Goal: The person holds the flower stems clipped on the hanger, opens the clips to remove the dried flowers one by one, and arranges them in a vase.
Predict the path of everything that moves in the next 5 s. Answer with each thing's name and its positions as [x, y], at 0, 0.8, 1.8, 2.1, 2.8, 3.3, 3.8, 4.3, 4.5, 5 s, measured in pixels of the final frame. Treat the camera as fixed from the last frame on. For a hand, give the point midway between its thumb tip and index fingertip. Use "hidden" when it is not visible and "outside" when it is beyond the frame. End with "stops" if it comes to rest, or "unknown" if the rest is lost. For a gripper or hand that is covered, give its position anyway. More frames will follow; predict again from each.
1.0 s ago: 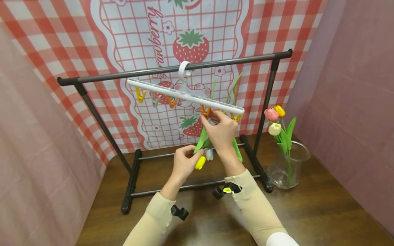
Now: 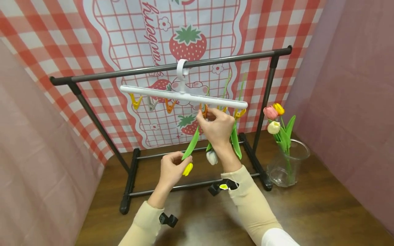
yellow tulip: [193, 143] [160, 172] [176, 168] [179, 167] [195, 148] [234, 117] [261, 99] [296, 90] [302, 93] [298, 109]
white tulip with blue base: [212, 152] [212, 152] [212, 152] [212, 152] [212, 152] [212, 152] [212, 152] [218, 131] [216, 132] [214, 131]
left hand: [195, 158] [151, 188] [159, 178] [162, 178] [169, 156] [192, 133] [215, 131] [218, 137] stops
right hand: [206, 111] [209, 116] [195, 163] [201, 159] [220, 142] [258, 121] [284, 109] [303, 106] [304, 109] [300, 122]

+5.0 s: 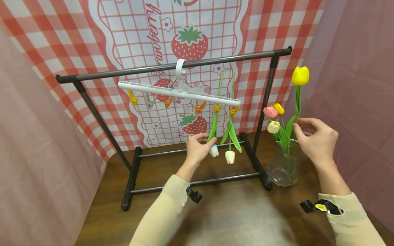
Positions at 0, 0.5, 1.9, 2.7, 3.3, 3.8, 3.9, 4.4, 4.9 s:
yellow tulip: [298, 109] [291, 120] [285, 130] stops
white tulip with blue base: [214, 128] [213, 128] [215, 128] [219, 130] [219, 133] [217, 134] [215, 136] [202, 143] [182, 167]
left hand: [218, 138] [218, 139] [219, 139] [224, 140] [225, 142] [223, 144] [221, 145] [203, 156] [176, 182]
right hand: [299, 121] [297, 130] [283, 116] [230, 115] [225, 108] stops

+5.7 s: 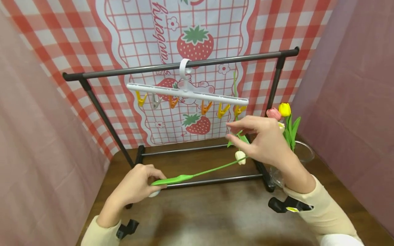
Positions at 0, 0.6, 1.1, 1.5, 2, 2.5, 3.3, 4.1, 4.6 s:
white tulip with blue base: [186, 178] [197, 174] [201, 174] [206, 171] [219, 155] [264, 104] [306, 95] [303, 120] [296, 134]
left hand: [171, 185] [188, 176] [193, 173] [197, 170] [198, 150] [202, 140] [236, 134] [244, 135] [244, 136]
right hand: [230, 132] [211, 171] [213, 173] [216, 173] [231, 159] [271, 116] [308, 102] [305, 123] [302, 135]

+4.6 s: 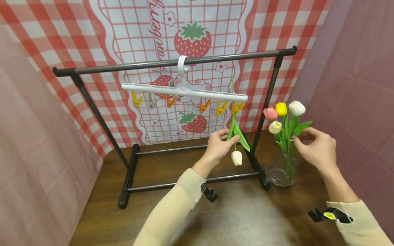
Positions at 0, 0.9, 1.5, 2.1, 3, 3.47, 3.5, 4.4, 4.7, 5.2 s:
white tulip with blue base: [292, 133] [288, 141] stops
cream tulip: [235, 128] [234, 128] [234, 128] [236, 129] [237, 131] [235, 133] [234, 133] [203, 151] [198, 155] [196, 161]
white hanger with colored clips: [184, 92] [184, 92] [184, 92] [184, 92] [188, 92] [188, 93] [188, 93] [192, 92] [196, 92] [196, 92]
left hand: [241, 135] [241, 135] [240, 136] [243, 137] [244, 139] [239, 142] [238, 142] [203, 160] [196, 163] [188, 163]
right hand: [298, 134] [292, 140] [290, 121] [254, 108] [240, 105] [240, 108] [240, 108] [241, 112] [244, 118] [230, 145]

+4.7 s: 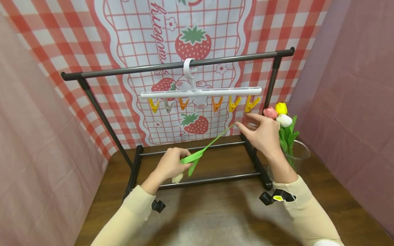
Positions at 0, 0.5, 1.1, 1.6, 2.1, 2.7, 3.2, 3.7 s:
cream tulip: [198, 154] [196, 160] [205, 157] [225, 136] [304, 91] [313, 109] [307, 119] [301, 130]
left hand: [197, 163] [189, 163] [196, 157] [198, 140] [236, 147] [277, 151] [279, 152] [283, 154]
right hand: [244, 119] [230, 145] [217, 157] [241, 139] [301, 109] [309, 117] [304, 129] [301, 136]

